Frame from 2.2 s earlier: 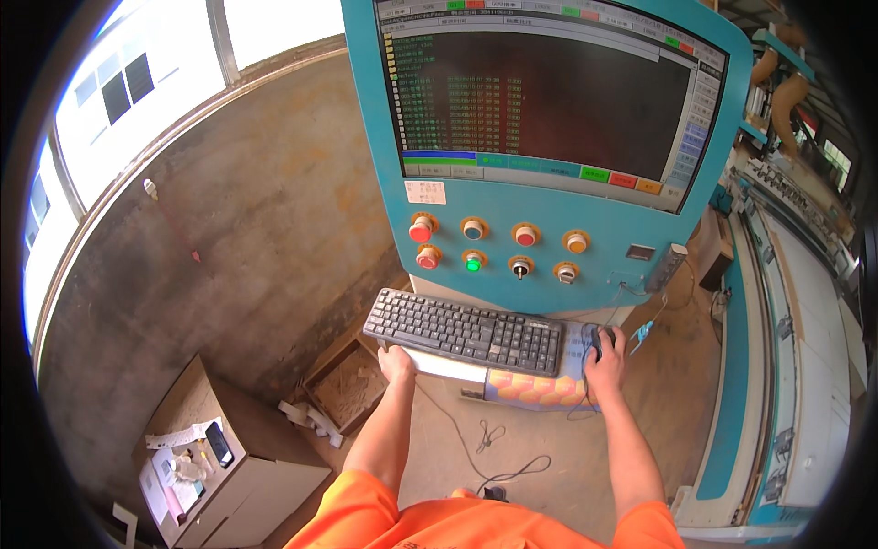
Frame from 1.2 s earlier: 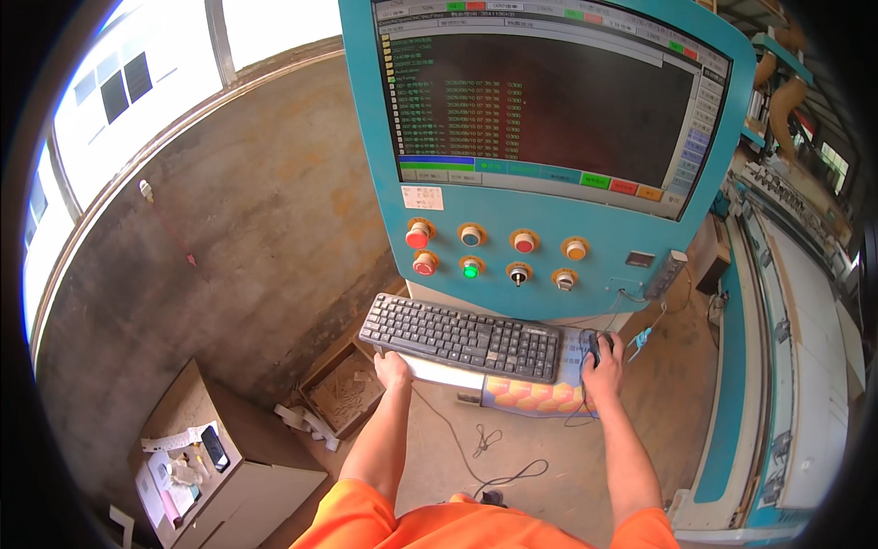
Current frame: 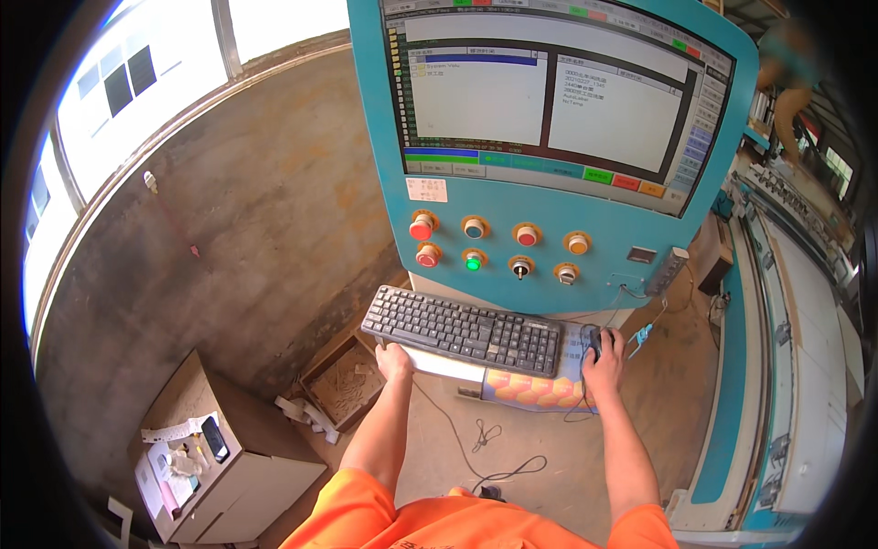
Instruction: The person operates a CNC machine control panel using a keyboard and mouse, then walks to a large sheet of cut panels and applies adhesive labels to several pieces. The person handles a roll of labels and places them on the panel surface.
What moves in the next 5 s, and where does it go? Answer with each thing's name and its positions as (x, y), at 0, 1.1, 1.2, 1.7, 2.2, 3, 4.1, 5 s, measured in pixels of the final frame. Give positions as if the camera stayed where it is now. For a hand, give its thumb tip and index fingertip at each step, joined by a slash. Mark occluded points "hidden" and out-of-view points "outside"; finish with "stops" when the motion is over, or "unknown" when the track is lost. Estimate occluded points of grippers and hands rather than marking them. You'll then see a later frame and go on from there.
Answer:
left hand: (392, 345)/(381, 342) (391, 346)/(382, 345) (392, 346)/(383, 345) (393, 346)/(384, 345) (392, 345)/(384, 345) (392, 345)/(382, 344) (392, 348)/(385, 345) (387, 359)/(384, 360)

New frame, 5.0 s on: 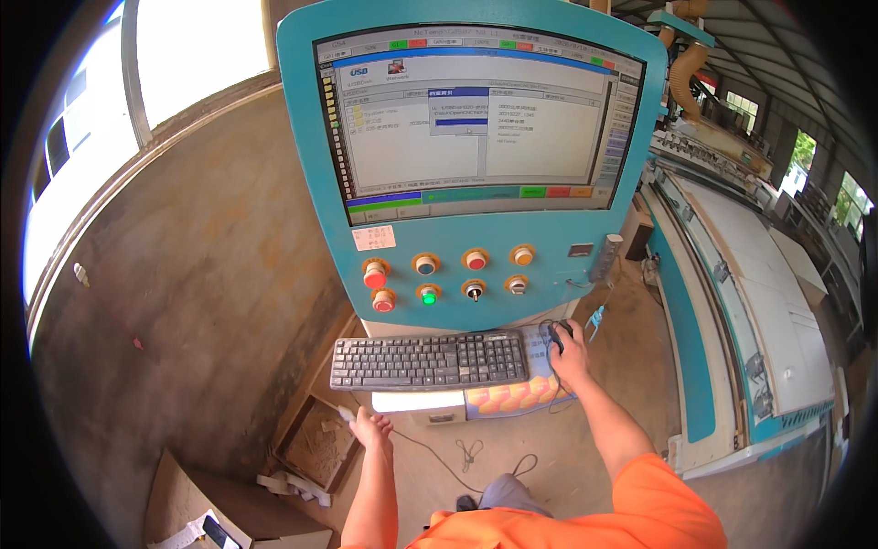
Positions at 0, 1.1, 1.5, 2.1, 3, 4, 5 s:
small white adhesive label: (347, 414) outside outside outside (292, 458) (430, 456) (437, 459)
left hand: (361, 410)/(358, 411) outside outside outside/(290, 535) (356, 523)/(321, 447) (430, 463)/(437, 473) (438, 469)/(443, 480)

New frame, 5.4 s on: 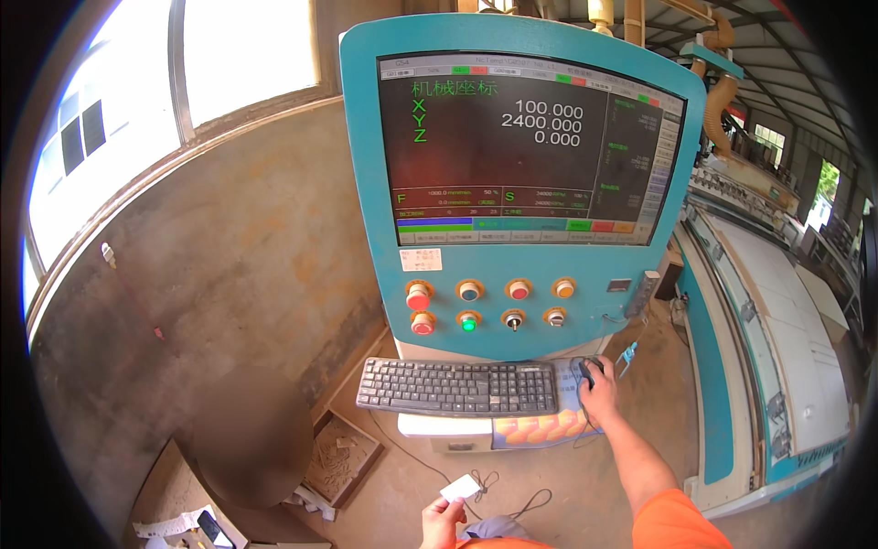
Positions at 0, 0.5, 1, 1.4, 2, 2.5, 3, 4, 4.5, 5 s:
small white adhesive label: (460, 489) (462, 489) (466, 492) (468, 492) (472, 494) stops
left hand: (459, 497)/(464, 508) (461, 499)/(464, 508) (465, 502)/(468, 510) (468, 502)/(471, 509) (471, 505)/(473, 514) (470, 507)/(473, 514) (470, 506)/(474, 512) stops

